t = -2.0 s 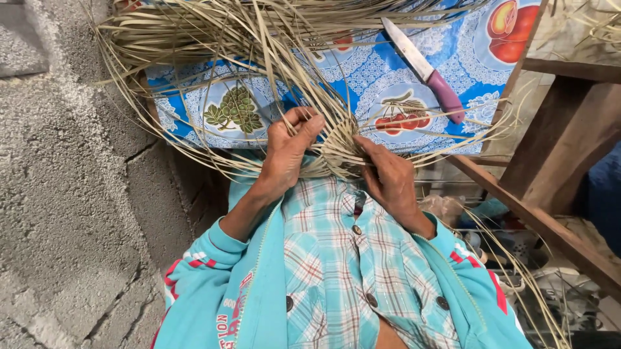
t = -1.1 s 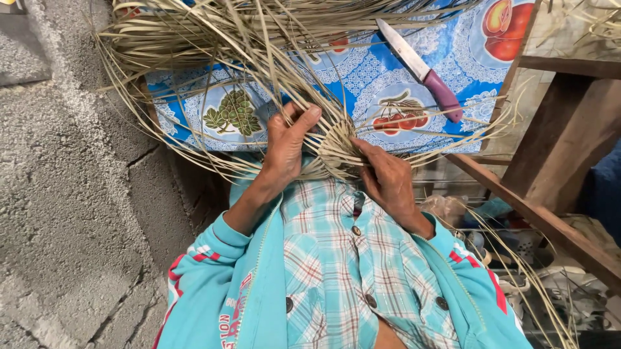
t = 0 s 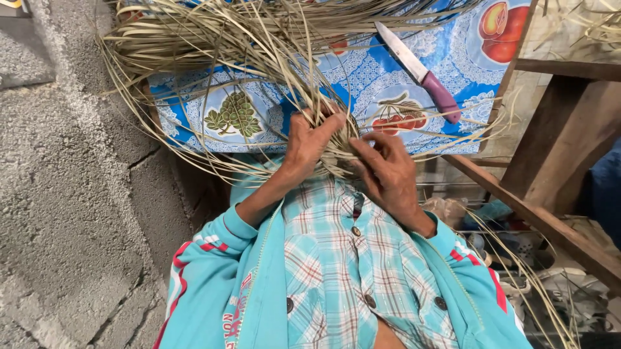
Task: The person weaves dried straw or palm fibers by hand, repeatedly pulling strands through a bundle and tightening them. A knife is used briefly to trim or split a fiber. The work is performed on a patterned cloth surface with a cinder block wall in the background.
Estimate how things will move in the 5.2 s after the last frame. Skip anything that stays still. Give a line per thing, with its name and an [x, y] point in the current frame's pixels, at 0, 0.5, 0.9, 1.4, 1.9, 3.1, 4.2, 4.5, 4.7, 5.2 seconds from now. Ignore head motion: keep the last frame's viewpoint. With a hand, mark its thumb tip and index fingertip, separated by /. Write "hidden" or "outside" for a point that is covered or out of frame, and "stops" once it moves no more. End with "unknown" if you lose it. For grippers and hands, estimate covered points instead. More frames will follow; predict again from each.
purple-handled knife: [421, 75] [421, 75] [421, 75] [408, 72] [475, 91] [498, 46] [458, 106] [449, 119] [470, 105] [412, 88]
partly woven palm fiber piece: [336, 150] [341, 145] [340, 134] [353, 156] stops
single long palm strip: hidden hidden hidden hidden hidden [456, 40] [447, 79] [440, 83] [447, 90] [401, 42]
left hand: [345, 114]/[342, 113] [341, 120]/[323, 145] [322, 107]/[317, 129] [376, 42]/[373, 24] outside [429, 45]/[426, 52] [430, 75]/[427, 89] [429, 84]/[431, 96] [431, 92]/[436, 99] [389, 34]/[393, 36]
right hand: [354, 160]/[352, 135] [371, 146]/[377, 115] [451, 91]/[446, 95] [402, 86]/[423, 79] [461, 96]/[454, 94] [495, 32]/[469, 54] [462, 78]/[445, 101] [448, 109]/[438, 131] [464, 95]/[449, 118] [399, 81]/[407, 83]

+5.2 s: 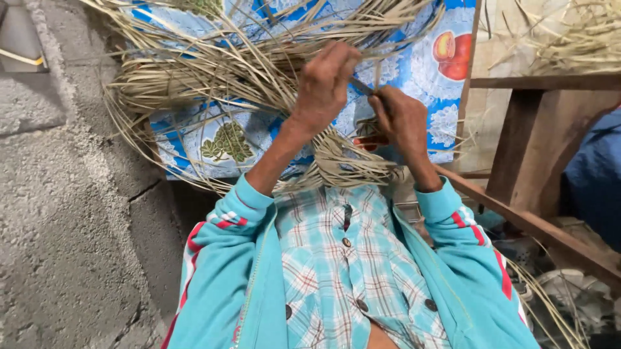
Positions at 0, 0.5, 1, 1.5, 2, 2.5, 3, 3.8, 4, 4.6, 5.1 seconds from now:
single long palm strip: [367, 64] [406, 91] [345, 78] [399, 79] [402, 91] [394, 89] [399, 96] [389, 89] stops
left hand: [355, 58]/[359, 60] [391, 83]/[387, 90] [340, 50]/[341, 61] [389, 86]/[384, 98] [381, 96]/[389, 102] [384, 95]/[389, 102] [389, 105]/[392, 114] [379, 99]/[383, 109] [380, 99]/[384, 109] [383, 103]/[378, 116] [380, 106]/[375, 118]
right hand: [372, 99]/[380, 99] [433, 83]/[431, 99] [611, 120]/[599, 89] [399, 84]/[395, 80] [415, 78]/[407, 83] [395, 90]/[393, 97] [405, 86]/[406, 89] [394, 88]/[393, 93] [393, 89]/[393, 94] [396, 94]/[397, 96] [396, 91]/[396, 90]

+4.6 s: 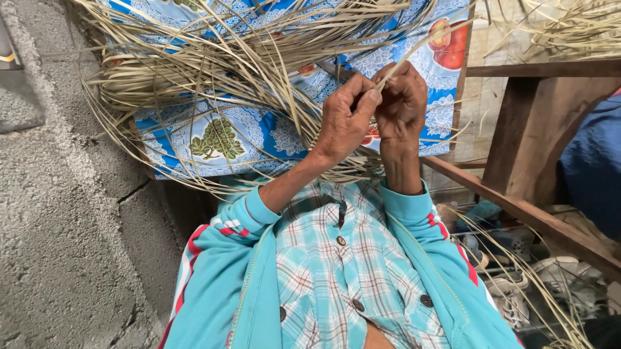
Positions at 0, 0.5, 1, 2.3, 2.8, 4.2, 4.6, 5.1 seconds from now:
single long palm strip: [383, 82] [382, 82] [379, 80] [381, 82] [384, 84] [380, 87] [376, 97] [384, 78]
left hand: [377, 93]/[372, 107] [373, 96]/[368, 109] [367, 90]/[375, 98] [371, 96]/[365, 111] [370, 104]/[365, 117] [368, 105]/[373, 115] [377, 107]/[378, 119] [373, 100]/[375, 106]
right hand: [390, 83]/[391, 85] [390, 79]/[390, 79] [384, 78]/[384, 82] [386, 78]/[382, 78] [405, 54]/[407, 57] [403, 85]/[404, 77] [386, 83]/[381, 85] [435, 75]/[422, 73]

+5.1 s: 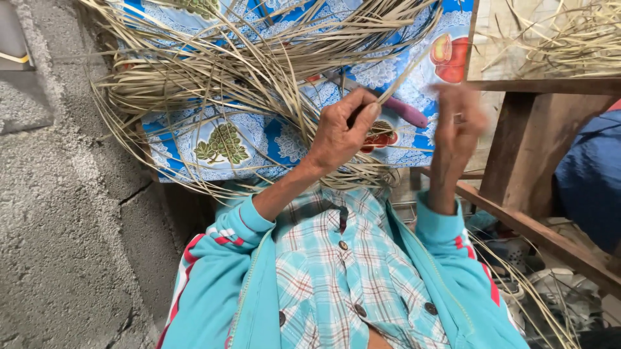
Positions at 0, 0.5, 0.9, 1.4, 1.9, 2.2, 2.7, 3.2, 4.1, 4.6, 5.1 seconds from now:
single long palm strip: [390, 91] [420, 94] [471, 82] [433, 55] [426, 60] [425, 63] [419, 68] [416, 69] [426, 71] [423, 76] [424, 77]
left hand: [379, 111]/[380, 117] [400, 88]/[397, 96] [356, 37]/[349, 53] [424, 82]/[419, 81] [427, 80]/[430, 71] [428, 82]/[425, 78] [417, 72]/[415, 70] [416, 72]/[420, 71] [419, 62]/[423, 61] [404, 61]/[417, 70] [407, 61]/[417, 73]
right hand: [440, 89]/[427, 87] [452, 95]/[448, 92] [585, 111]/[587, 104] [478, 81]/[479, 74] [464, 82]/[457, 73] [461, 85]/[455, 75] [451, 94]/[447, 88] [451, 99]/[452, 93] [466, 111]/[466, 106] [466, 115]/[466, 111] [467, 123]/[468, 120]

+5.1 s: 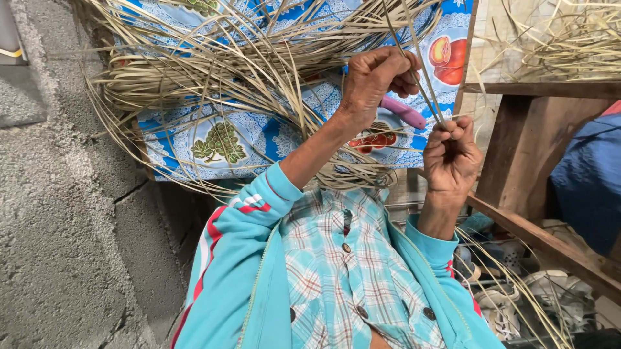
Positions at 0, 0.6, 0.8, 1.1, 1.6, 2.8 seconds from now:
single long palm strip: [423, 78] [430, 79] [435, 79] [436, 80] [447, 78] [436, 83]
left hand: [406, 61]/[416, 73] [411, 53]/[417, 63] [404, 39]/[412, 44] [403, 34]/[411, 37] [419, 67]/[429, 66] [420, 64]/[422, 64]
right hand: [465, 125]/[466, 121] [472, 138]/[475, 134] [476, 147]/[486, 139] [480, 143]/[488, 136] [477, 132]/[482, 125] [469, 134]/[477, 126]

